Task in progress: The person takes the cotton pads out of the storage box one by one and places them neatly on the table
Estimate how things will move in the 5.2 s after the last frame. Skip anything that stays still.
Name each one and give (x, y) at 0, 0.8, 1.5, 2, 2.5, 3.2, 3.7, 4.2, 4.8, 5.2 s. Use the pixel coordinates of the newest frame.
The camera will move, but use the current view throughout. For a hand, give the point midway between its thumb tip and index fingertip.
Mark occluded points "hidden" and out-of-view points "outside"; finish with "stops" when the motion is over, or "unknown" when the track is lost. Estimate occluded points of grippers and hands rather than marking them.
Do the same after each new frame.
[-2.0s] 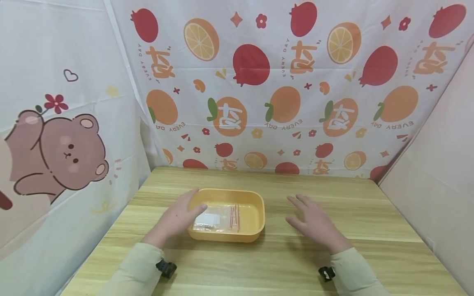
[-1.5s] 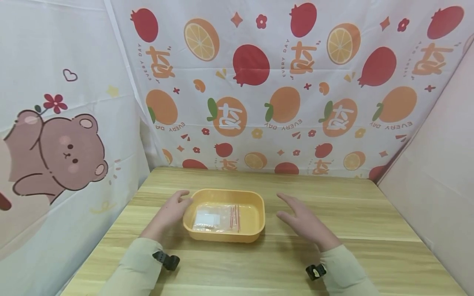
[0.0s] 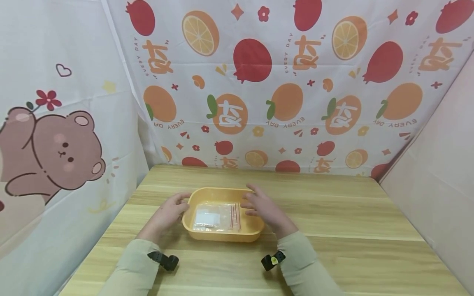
clear zip bag with white cotton pad: (217, 216) (217, 216) (217, 216) (211, 217) (210, 217) (208, 218) (207, 218) (206, 217) (208, 217) (211, 216)
right hand: (233, 189) (221, 198) (220, 200) (217, 202) (215, 201) (207, 216) (206, 226) (205, 227) (206, 218) (211, 206)

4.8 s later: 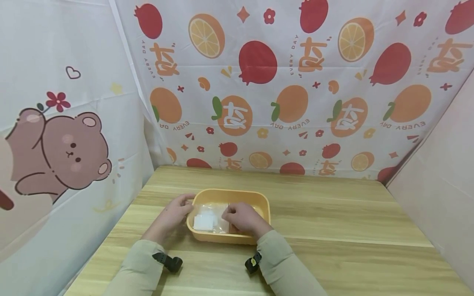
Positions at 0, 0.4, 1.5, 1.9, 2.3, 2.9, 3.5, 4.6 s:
clear zip bag with white cotton pad: (212, 219) (215, 217) (244, 198) (252, 195) (260, 193) (274, 198) (287, 204) (287, 219)
right hand: (210, 220) (215, 208) (237, 188) (248, 184) (258, 182) (269, 186) (280, 191) (278, 205)

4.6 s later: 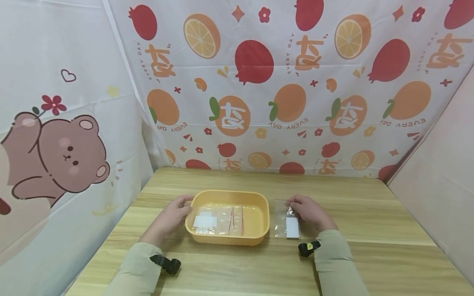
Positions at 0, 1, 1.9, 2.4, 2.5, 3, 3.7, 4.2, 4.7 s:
right hand: (277, 206) (274, 211) (274, 203) (273, 198) (272, 197) (270, 193) (262, 193) (251, 197) (239, 201)

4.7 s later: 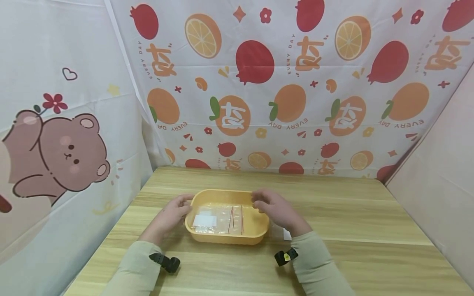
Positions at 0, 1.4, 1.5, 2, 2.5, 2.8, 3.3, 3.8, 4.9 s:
clear zip bag with white cotton pad: (215, 220) (215, 220) (215, 220) (213, 220) (214, 221) (215, 221) (214, 221) (213, 221) (235, 211)
right hand: (239, 200) (219, 209) (218, 209) (217, 207) (221, 223) (220, 222) (210, 227) (209, 235) (226, 201)

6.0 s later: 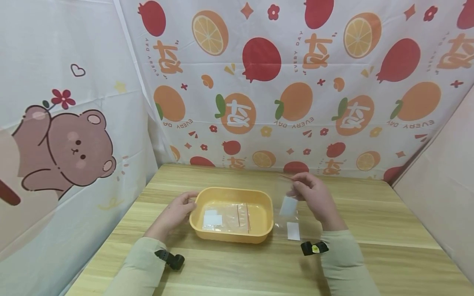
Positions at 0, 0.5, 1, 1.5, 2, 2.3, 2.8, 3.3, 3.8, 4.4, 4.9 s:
clear zip bag with white cotton pad: (287, 198) (302, 203) (313, 207) (317, 213) (319, 219) (319, 222) (317, 224) (315, 224) (315, 225) stops
right hand: (280, 182) (293, 186) (303, 190) (305, 196) (306, 202) (305, 205) (304, 208) (302, 209) (301, 210) (301, 207) (302, 203)

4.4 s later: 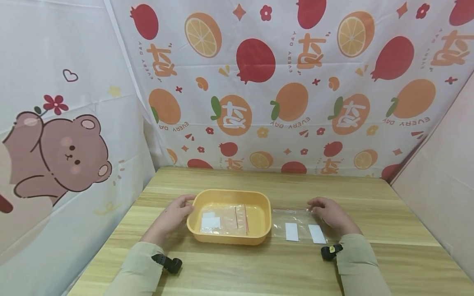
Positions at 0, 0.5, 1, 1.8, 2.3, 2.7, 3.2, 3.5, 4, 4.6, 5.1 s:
right hand: (299, 207) (300, 204) (297, 198) (289, 194) (272, 196) (261, 198) (243, 200) (231, 202) (224, 204) (220, 206) (219, 206)

